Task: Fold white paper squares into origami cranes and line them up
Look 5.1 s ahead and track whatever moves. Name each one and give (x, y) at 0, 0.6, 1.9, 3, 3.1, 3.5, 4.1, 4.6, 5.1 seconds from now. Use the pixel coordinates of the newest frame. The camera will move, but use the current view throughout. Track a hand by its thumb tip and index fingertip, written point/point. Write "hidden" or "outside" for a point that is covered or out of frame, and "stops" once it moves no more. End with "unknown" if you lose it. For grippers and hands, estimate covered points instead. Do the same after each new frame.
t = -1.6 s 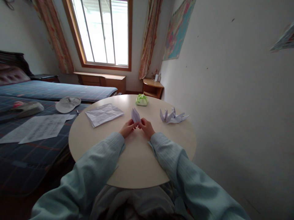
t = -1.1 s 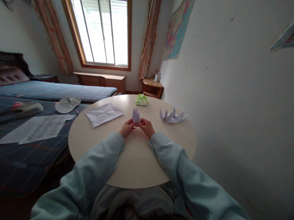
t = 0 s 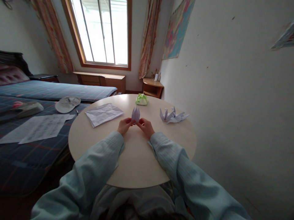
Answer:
white origami paper crane: (136, 115) (136, 117) (139, 121) (140, 122) (140, 122) (138, 118) stops
left hand: (137, 121)/(135, 121) (138, 124)/(136, 123) (140, 128)/(137, 127) (140, 129)/(137, 127) (140, 128)/(137, 127) (139, 125)/(136, 125) (139, 126)/(136, 124) (139, 126)/(138, 124) (135, 124)/(138, 123)
right hand: (135, 122)/(138, 124) (137, 120)/(139, 122) (140, 117)/(141, 120) (145, 115)/(144, 118) (145, 115)/(144, 117) (137, 121)/(138, 121) stops

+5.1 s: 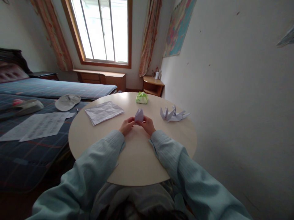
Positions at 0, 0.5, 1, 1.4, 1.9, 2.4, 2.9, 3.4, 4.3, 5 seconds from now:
white origami paper crane: (139, 116) (136, 121) (135, 124) (134, 124) (134, 125) (134, 125) (135, 124) (134, 124) (134, 124) (136, 118)
left hand: (136, 122)/(138, 121) (135, 117)/(135, 117) (133, 116)/(134, 118) (132, 115)/(133, 119) (132, 115)/(133, 119) (133, 115)/(133, 119) (133, 116)/(133, 119) (133, 116)/(134, 118) (133, 117)/(134, 118) (137, 119)/(135, 119)
right hand: (137, 121)/(137, 120) (134, 126)/(133, 123) (133, 130)/(133, 126) (133, 130)/(132, 127) (133, 130)/(132, 127) (133, 130)/(131, 126) (133, 130)/(132, 126) (133, 130)/(132, 126) (133, 130)/(133, 127) (135, 122)/(137, 121)

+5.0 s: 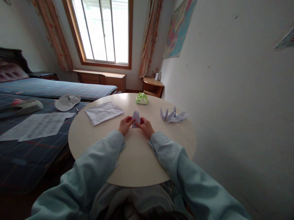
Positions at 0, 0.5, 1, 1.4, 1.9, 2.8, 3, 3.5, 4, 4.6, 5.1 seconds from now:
right hand: (135, 123)/(137, 122) (138, 119)/(139, 122) (140, 117)/(141, 118) (140, 118)/(141, 118) (137, 119)/(138, 120) (139, 119)/(139, 119) (140, 119)/(139, 120) (141, 119)/(140, 120) (140, 120)/(139, 121) (141, 116)/(141, 116) (140, 119)/(140, 118)

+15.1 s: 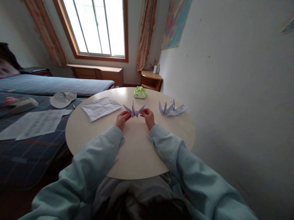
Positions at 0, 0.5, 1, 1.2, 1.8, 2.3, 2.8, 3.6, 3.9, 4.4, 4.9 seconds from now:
white origami paper crane: (135, 111) (136, 112) (134, 112) (134, 112) (138, 116) (138, 115) (137, 119) (138, 117) stops
left hand: (132, 112)/(131, 112) (133, 112)/(131, 113) (130, 112)/(130, 112) (130, 112)/(130, 111) (137, 117)/(136, 116) (135, 113)/(135, 115) (136, 115)/(134, 114) (135, 115)/(133, 114) (136, 114)/(135, 114) (136, 116)/(135, 115) (136, 115)/(132, 114)
right hand: (141, 111)/(142, 112) (139, 112)/(140, 113) (139, 112)/(141, 113) (140, 112)/(141, 112) (137, 113)/(137, 113) (137, 113)/(137, 114) (135, 115)/(134, 116) (136, 114)/(136, 115) (138, 112)/(138, 113) stops

